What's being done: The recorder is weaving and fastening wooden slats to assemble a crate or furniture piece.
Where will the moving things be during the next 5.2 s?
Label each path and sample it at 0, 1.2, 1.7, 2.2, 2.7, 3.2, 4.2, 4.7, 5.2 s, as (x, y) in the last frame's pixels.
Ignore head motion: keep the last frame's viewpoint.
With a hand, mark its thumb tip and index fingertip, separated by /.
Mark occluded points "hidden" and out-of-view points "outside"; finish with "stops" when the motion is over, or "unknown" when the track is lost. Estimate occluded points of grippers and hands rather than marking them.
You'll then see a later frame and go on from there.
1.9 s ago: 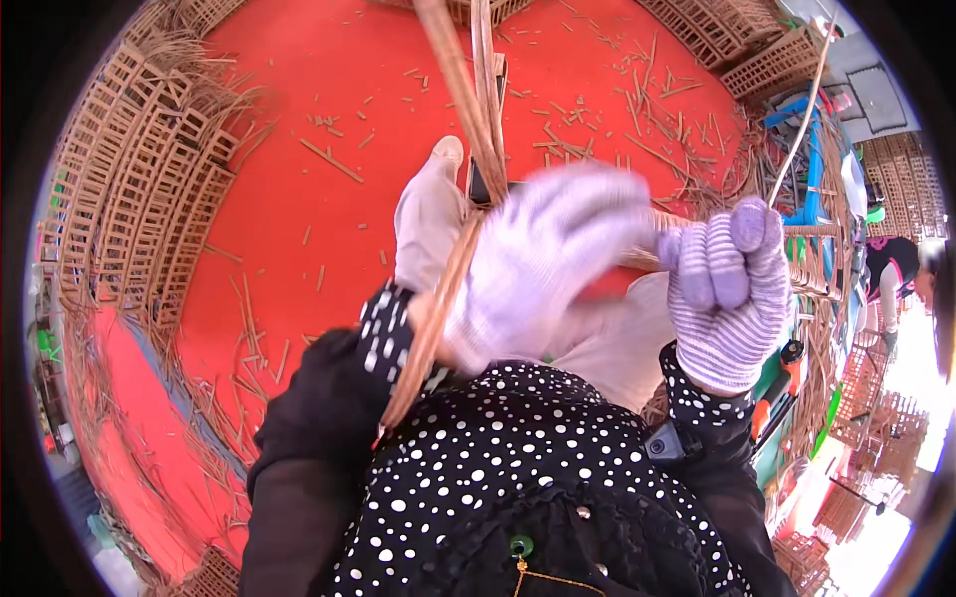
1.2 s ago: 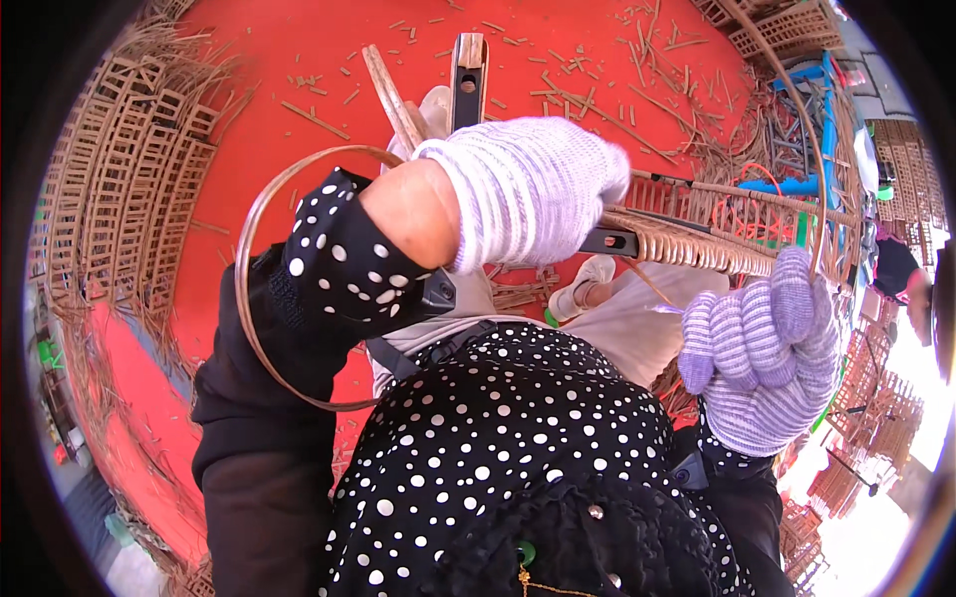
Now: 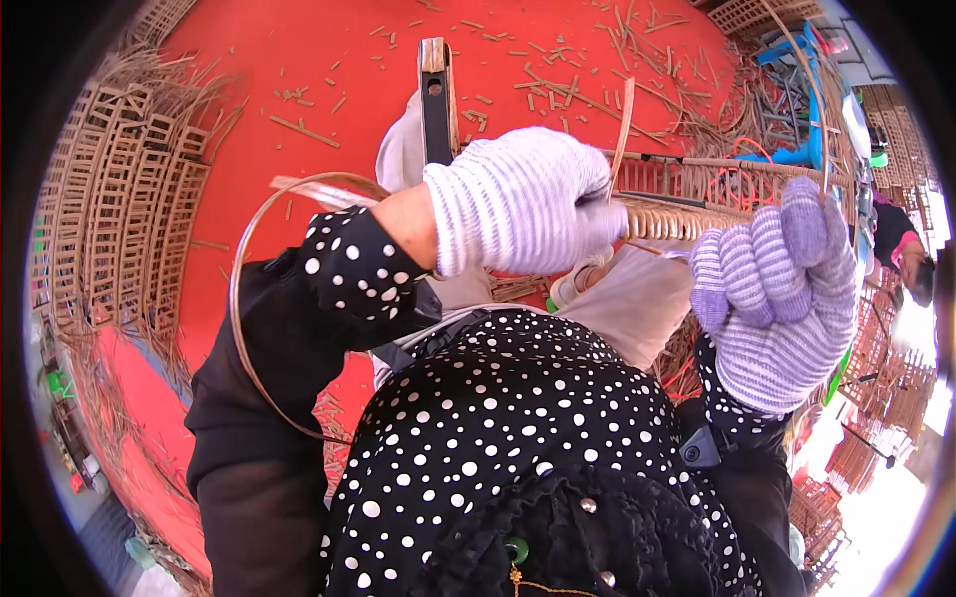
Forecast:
woven rattan basket frame: (672, 201) (684, 196) (720, 206) (794, 164) (773, 188) (769, 196) (707, 209) (696, 216) (688, 230)
long rattan strip: (822, 119) (636, 89) (609, 103) (576, 117) (645, 178) (591, 55) (658, 230) (575, 164) (513, 201)
left hand: (615, 205)/(576, 199) (627, 196)/(567, 174) (637, 152)/(578, 174) (602, 170)/(580, 192) (658, 240)/(635, 262) (674, 290)/(648, 291) (720, 287)/(706, 286) (670, 295)/(651, 304) (683, 295)/(683, 303)
right hand: (829, 196)/(814, 254) (734, 21)/(713, 48) (611, 210)/(680, 147) (619, 220)/(661, 173) (653, 267)/(635, 256) (671, 297)/(655, 289) (697, 320)/(681, 305) (693, 318)/(684, 297) (690, 338)/(695, 307)

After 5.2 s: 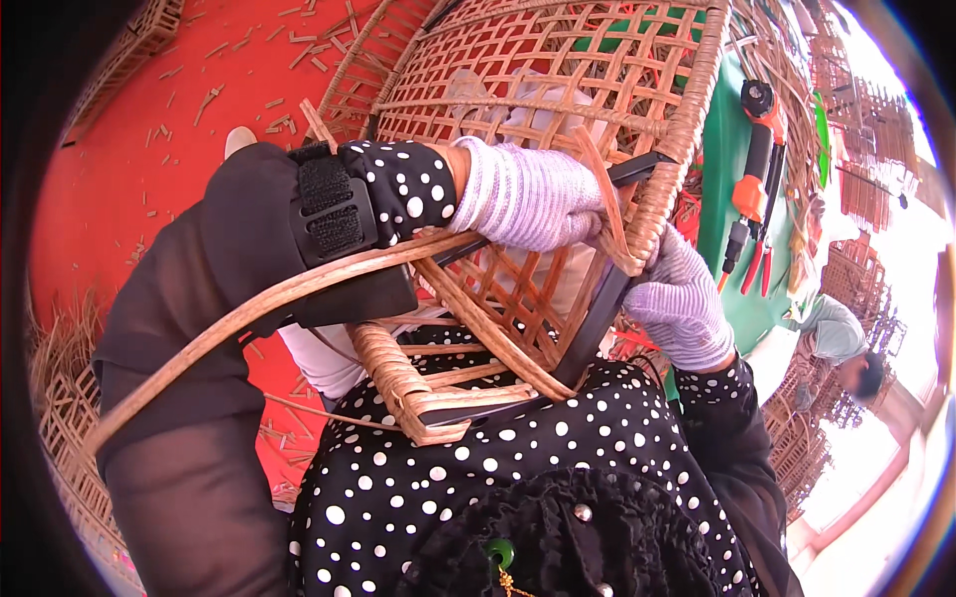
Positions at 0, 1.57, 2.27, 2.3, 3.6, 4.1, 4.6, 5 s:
woven rattan basket frame: (553, 127) (579, 80) (579, 70) (577, 68) (623, 88) (627, 79) (593, 77) (575, 49)
long rattan strip: (314, 281) (247, 325) (228, 445) (227, 448) (321, 549) (299, 502) (253, 420) (242, 390)
left hand: (591, 226)/(598, 227) (544, 167)/(527, 163) (511, 140)/(510, 136) (513, 139)/(511, 135) (624, 106)/(585, 138) (629, 92)/(579, 100) (544, 152)/(521, 154) (562, 151)/(536, 150)
right hand: (624, 294)/(618, 226) (605, 242)/(590, 154) (568, 258)/(580, 131) (562, 259)/(586, 129) (572, 247)/(571, 132) (574, 246)/(579, 127) (578, 247)/(586, 126) (591, 245)/(599, 124)

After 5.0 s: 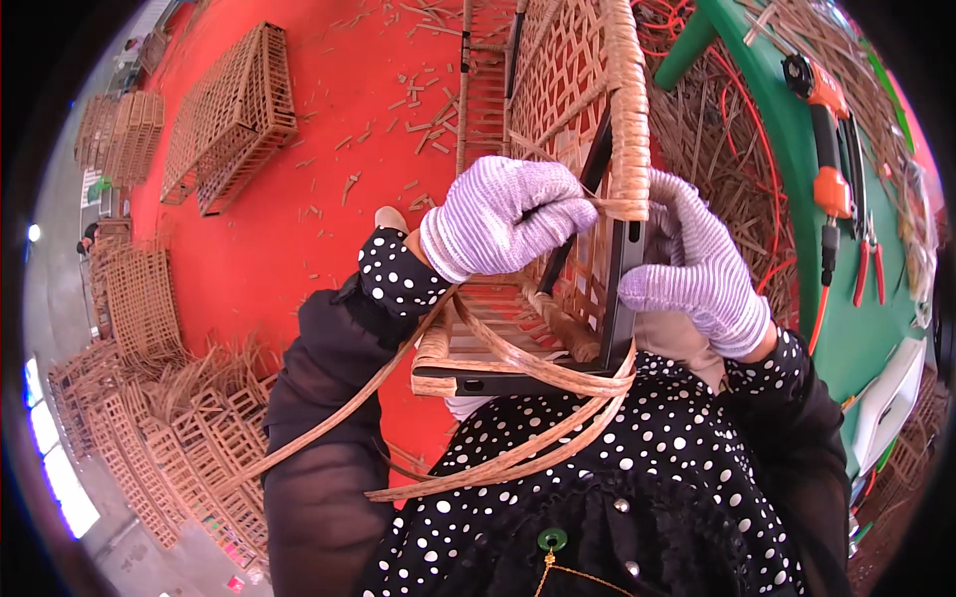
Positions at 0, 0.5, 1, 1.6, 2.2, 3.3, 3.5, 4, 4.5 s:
woven rattan basket frame: (568, 127) (570, 125) (461, 156) (446, 189) (584, 165) (620, 197) (617, 198) (641, 166) (672, 137)
long rattan strip: (373, 385) (374, 381) (305, 487) (364, 469) (383, 494) (395, 460) (415, 455) (440, 418) (483, 433)
left hand: (584, 214)/(571, 217) (584, 218)/(580, 216) (373, 216)/(371, 226) (337, 243)/(344, 241) (598, 291)/(594, 285) (617, 307)/(620, 292) (645, 332)/(655, 316) (643, 323)/(643, 326) (640, 291)/(633, 292)
right hand: (617, 285)/(622, 177) (624, 296)/(630, 184) (491, 123)/(424, 57) (403, 162)/(374, 116) (674, 274)/(661, 177) (678, 310)/(673, 288) (684, 304)/(680, 277) (841, 290)/(854, 280) (841, 381)/(841, 397)

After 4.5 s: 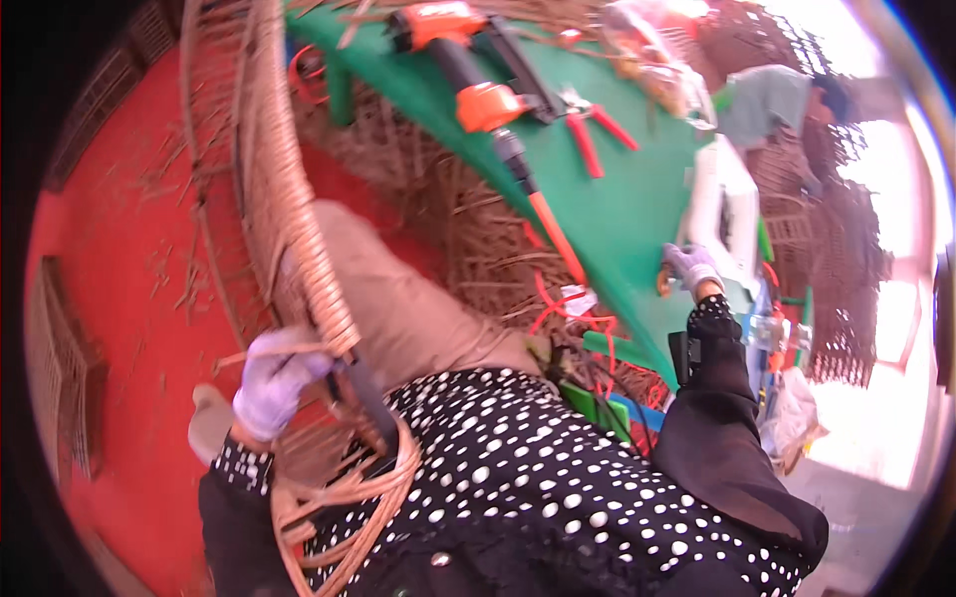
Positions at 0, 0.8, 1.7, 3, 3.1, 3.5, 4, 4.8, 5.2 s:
woven rattan basket frame: (276, 209) (304, 248) (316, 237) (305, 240) (307, 239) (315, 243) (312, 238) (281, 221) (269, 180)
long rattan strip: (284, 545) (407, 501) (418, 485) (424, 307) (429, 298) (433, 295) (425, 315) (424, 343) (422, 326)
metal weaving needle tool: (666, 272) (488, 260) (450, 232) (442, 225) (439, 221) (373, 179) (434, 146) (413, 145) (641, 150)
left hand: (323, 361)/(333, 359) (424, 248)/(442, 254) (429, 235)/(452, 233) (413, 229)/(424, 222) (416, 230)/(426, 222) (423, 226)/(437, 215) (415, 223)/(424, 220) (387, 210)/(390, 209) (385, 204)/(389, 209)
right hand: (666, 247)/(679, 258) (522, 299)/(494, 254) (470, 242)/(476, 214) (466, 238)/(463, 218) (464, 237)/(457, 212) (391, 206)/(409, 183) (428, 202)/(439, 188) (402, 194)/(413, 195) (619, 163)/(628, 172)

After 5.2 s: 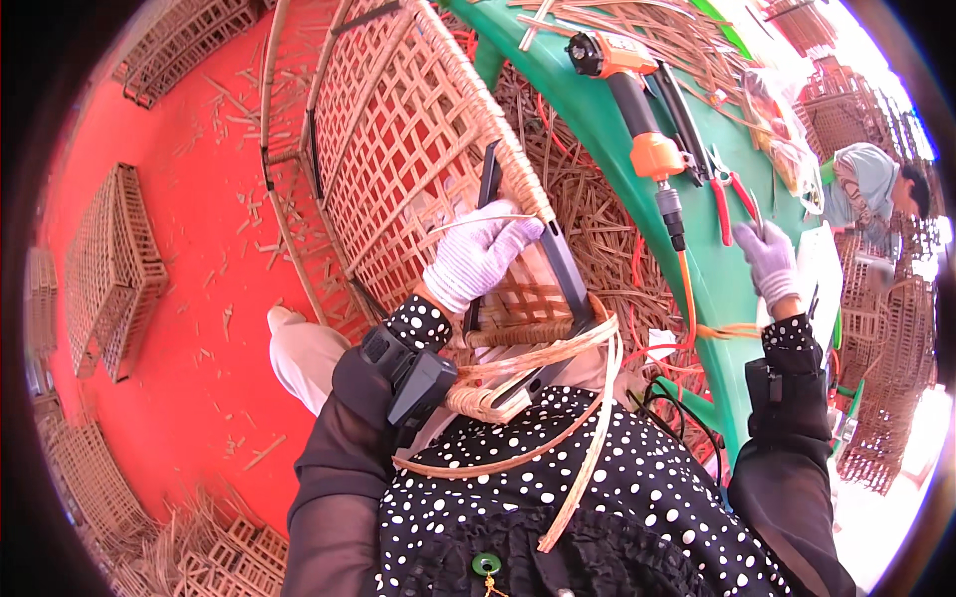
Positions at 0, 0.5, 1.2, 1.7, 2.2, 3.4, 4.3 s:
woven rattan basket frame: (411, 172) (373, 120) (362, 146) (384, 188) (398, 214) (413, 226) (374, 211)
long rattan strip: (545, 354) (534, 352) (519, 351) (545, 326) (417, 278) (428, 271) hidden
orange and black nail gun: (638, 104) (638, 104) (662, 95) (682, 227) (666, 256) (621, 228) (646, 106)
metal weaving needle tool: (757, 221) (797, 203) stops
left hand: (533, 228)/(532, 231) (504, 241)/(499, 246) (529, 237)/(516, 244) (539, 206)/(529, 217) (534, 215)/(531, 217) (545, 211)/(549, 215) (475, 195)/(496, 249)
right hand: (736, 228)/(740, 238) (672, 179)/(692, 143) (643, 126)/(658, 81) (703, 300)/(683, 269) (713, 335)/(682, 304) (689, 294)/(649, 237) (694, 64)/(691, 72)

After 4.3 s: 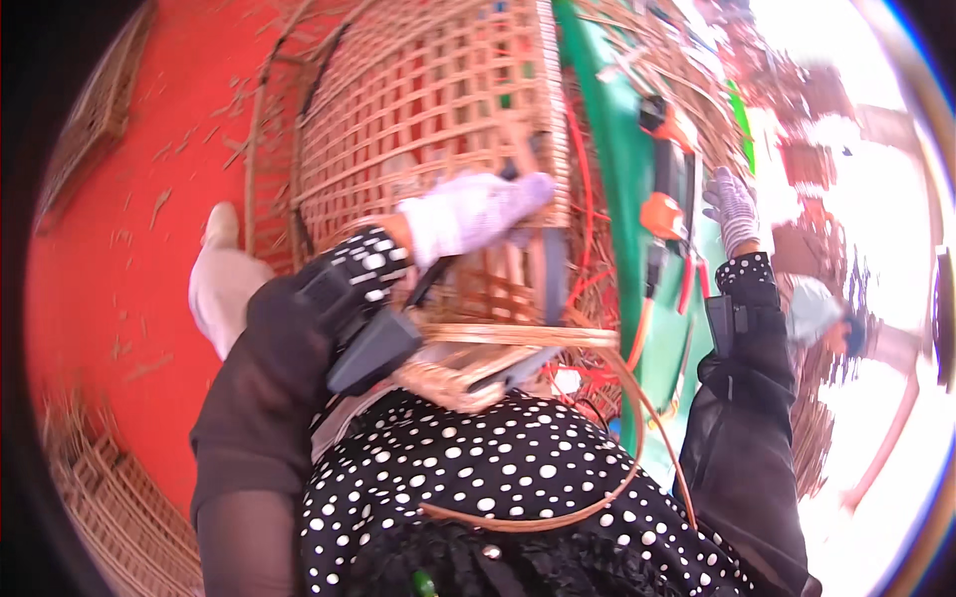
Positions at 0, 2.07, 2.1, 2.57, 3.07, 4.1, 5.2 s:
woven rattan basket frame: (426, 142) (398, 82) (394, 73) (411, 34) (462, 37) (210, 125) (220, 192)
red-handled snips: (695, 276) (603, 307) (591, 293) (716, 298) (715, 326) stops
left hand: (544, 181)/(515, 236) (535, 284)/(537, 273) (530, 280)/(533, 270) (468, 252)/(504, 190) (452, 320)/(475, 252) (149, 265)/(125, 264) (102, 355)/(80, 300)
right hand: (722, 167)/(713, 171) (583, 309)/(576, 310) (582, 298)/(573, 304) (687, 293)/(696, 287) (540, 285)/(554, 218) (698, 264)/(722, 242) (548, 236)/(543, 187)

